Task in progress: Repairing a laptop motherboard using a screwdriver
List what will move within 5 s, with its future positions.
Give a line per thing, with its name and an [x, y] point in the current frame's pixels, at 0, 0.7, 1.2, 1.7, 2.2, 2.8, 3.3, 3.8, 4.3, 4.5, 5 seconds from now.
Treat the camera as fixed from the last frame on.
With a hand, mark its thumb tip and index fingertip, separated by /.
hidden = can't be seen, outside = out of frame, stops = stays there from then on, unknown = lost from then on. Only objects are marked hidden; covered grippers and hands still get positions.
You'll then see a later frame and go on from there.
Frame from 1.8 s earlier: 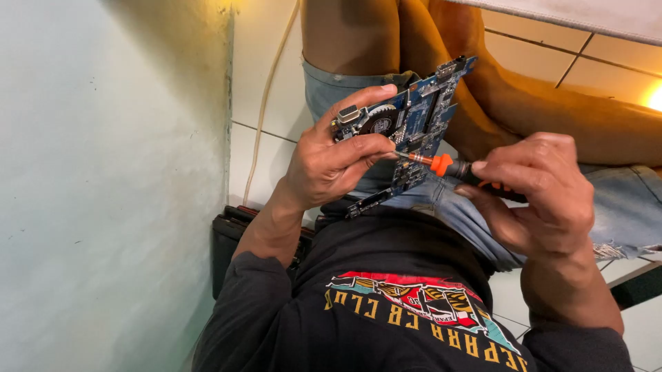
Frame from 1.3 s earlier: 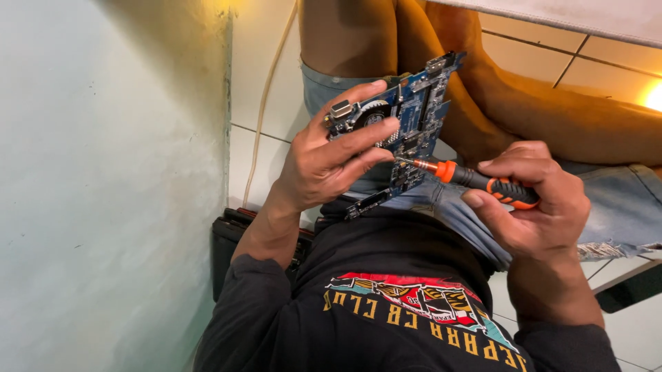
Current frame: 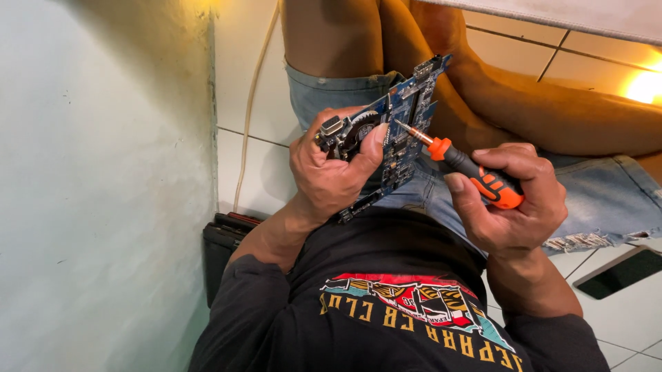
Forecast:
left hand: [382, 131]/[365, 115] [383, 132]/[367, 119] [381, 133]/[366, 119] [383, 135]/[366, 120] [382, 135]/[365, 120] [384, 135]/[366, 121] [368, 129]/[376, 123] [376, 144]/[378, 135] [379, 144]/[379, 137] [379, 146]/[380, 137] [375, 137]/[373, 111]
right hand: [455, 175]/[488, 159] [453, 176]/[488, 160] [456, 176]/[488, 159] [455, 173]/[486, 156] [453, 174]/[484, 158] [457, 171]/[485, 157] [480, 163]/[477, 144] [462, 168]/[470, 149] [457, 172]/[477, 152] [455, 173]/[478, 156] [470, 170]/[490, 147]

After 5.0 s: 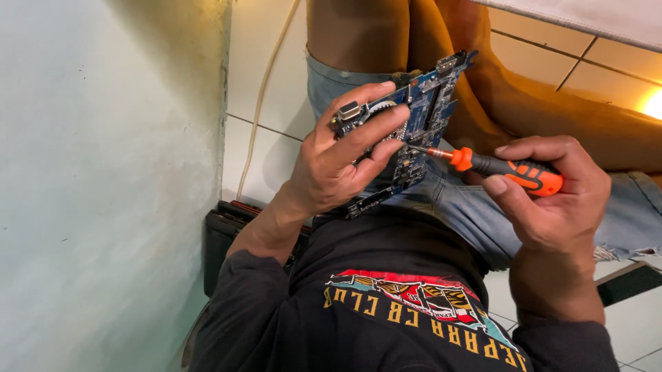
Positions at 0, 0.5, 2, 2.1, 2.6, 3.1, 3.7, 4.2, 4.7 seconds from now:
left hand: [398, 136]/[401, 110] [407, 131]/[393, 104] [404, 130]/[387, 117] stops
right hand: [491, 177]/[512, 155] [489, 191]/[520, 172] [470, 182]/[502, 167] [472, 182]/[504, 167] [474, 182]/[505, 165] [472, 182]/[503, 167] [493, 173]/[511, 153] [490, 169]/[506, 150] [493, 166]/[504, 146]

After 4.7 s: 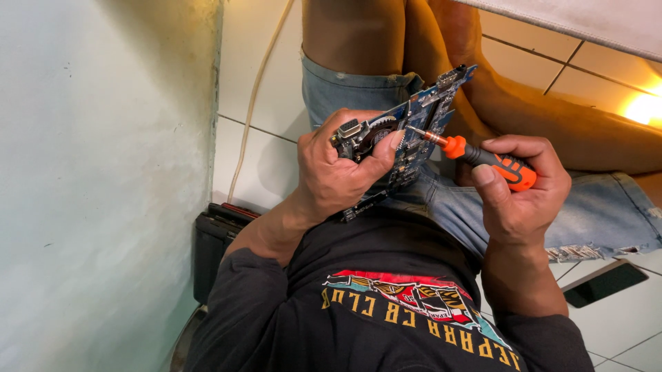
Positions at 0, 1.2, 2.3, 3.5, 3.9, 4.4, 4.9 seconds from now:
blue laptop motherboard: [411, 132] [411, 134] [412, 133] [413, 129] [411, 130] [365, 100] [366, 96]
orange and black screwdriver: [474, 156] [476, 165] [477, 169] [478, 184] [488, 182] [461, 154] [449, 165]
left hand: [398, 136]/[381, 120] [397, 138]/[380, 122] [398, 136]/[383, 119] [405, 142]/[389, 124] [400, 141]/[383, 125] [340, 78]/[311, 54] [366, 157]/[364, 135]
right hand: [484, 168]/[495, 148] [483, 177]/[501, 161] [478, 183]/[503, 169] [470, 203]/[507, 178] [488, 199]/[518, 178] [474, 167]/[466, 149] [461, 184]/[459, 156]

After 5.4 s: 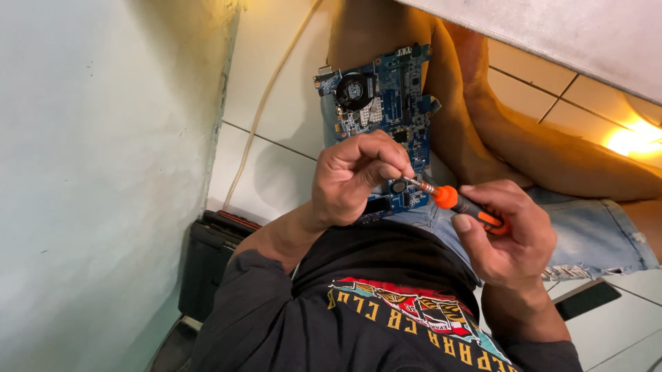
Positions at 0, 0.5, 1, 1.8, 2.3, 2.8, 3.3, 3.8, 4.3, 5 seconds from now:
blue laptop motherboard: [391, 114] [391, 114] [391, 114] [391, 114] [391, 114] [390, 118] [413, 146] [403, 158] [403, 166] [403, 167]
orange and black screwdriver: [458, 204] [460, 212] [462, 210] [459, 192] [511, 172] [506, 186] [494, 211] [463, 214] [447, 235] [445, 234]
left hand: [395, 170]/[401, 167] [395, 182]/[397, 177] [402, 184]/[404, 180] [400, 196]/[407, 148] [459, 350]/[504, 303] [370, 93]/[360, 74] [400, 173]/[381, 125] [387, 172]/[380, 144] [393, 180]/[394, 154] [392, 180]/[394, 156]
right hand: [460, 216]/[471, 192] [459, 223]/[475, 202] [462, 221]/[476, 199] [463, 203]/[464, 181] [515, 177]/[524, 168] [508, 195]/[511, 168] [486, 221]/[495, 186] [461, 223]/[455, 189] [438, 231]/[445, 218] [432, 227]/[436, 216]

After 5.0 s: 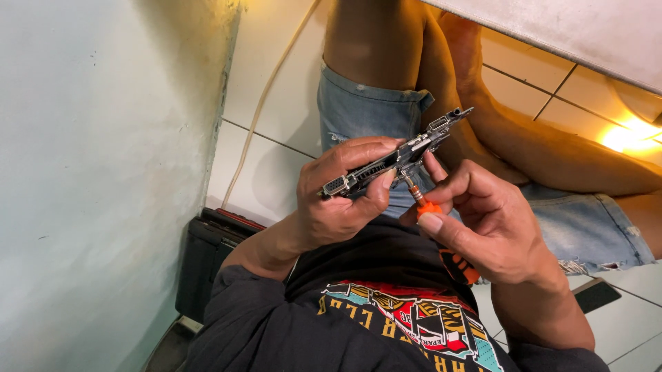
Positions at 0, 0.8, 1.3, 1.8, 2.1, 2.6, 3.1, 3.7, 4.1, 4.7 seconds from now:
blue laptop motherboard: [397, 159] [395, 161] [396, 162] [398, 162] [402, 164] [399, 150] [390, 127] [411, 132] [452, 86] [504, 26]
orange and black screwdriver: [438, 224] [436, 224] [437, 225] [438, 226] [441, 227] [442, 214] [479, 167] [621, 187] outside outside
left hand: [387, 171]/[388, 147] [387, 173]/[388, 149] [388, 172]/[389, 149] [391, 173]/[394, 151] [396, 174]/[396, 155] [385, 157]/[385, 135] [370, 109]/[366, 85] [383, 82]/[371, 58] unknown
right hand: [426, 218]/[429, 208] [424, 216]/[431, 207] [425, 215]/[434, 208] [434, 212]/[425, 200] [430, 215]/[435, 205] [442, 201]/[439, 199] [494, 157]/[490, 145] [655, 161]/outside outside outside

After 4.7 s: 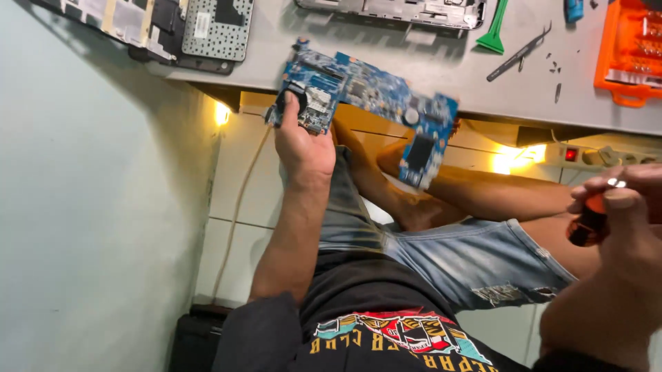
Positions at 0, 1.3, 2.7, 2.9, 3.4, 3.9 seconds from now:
blue laptop motherboard: [364, 98] [365, 46] stops
orange and black screwdriver: [594, 213] [486, 155] [403, 57] [403, 56] [405, 48] [410, 68]
left hand: [288, 92]/[289, 81] [355, 119]/[361, 128] [322, 73]/[323, 61] [323, 72]/[327, 61] [327, 72]/[334, 59] [325, 74]/[327, 66]
right hand: [621, 187]/[625, 179] [471, 145]/[478, 132] [404, 74]/[430, 34] [405, 71]/[432, 33] [406, 62]/[434, 26] [405, 88]/[435, 54]

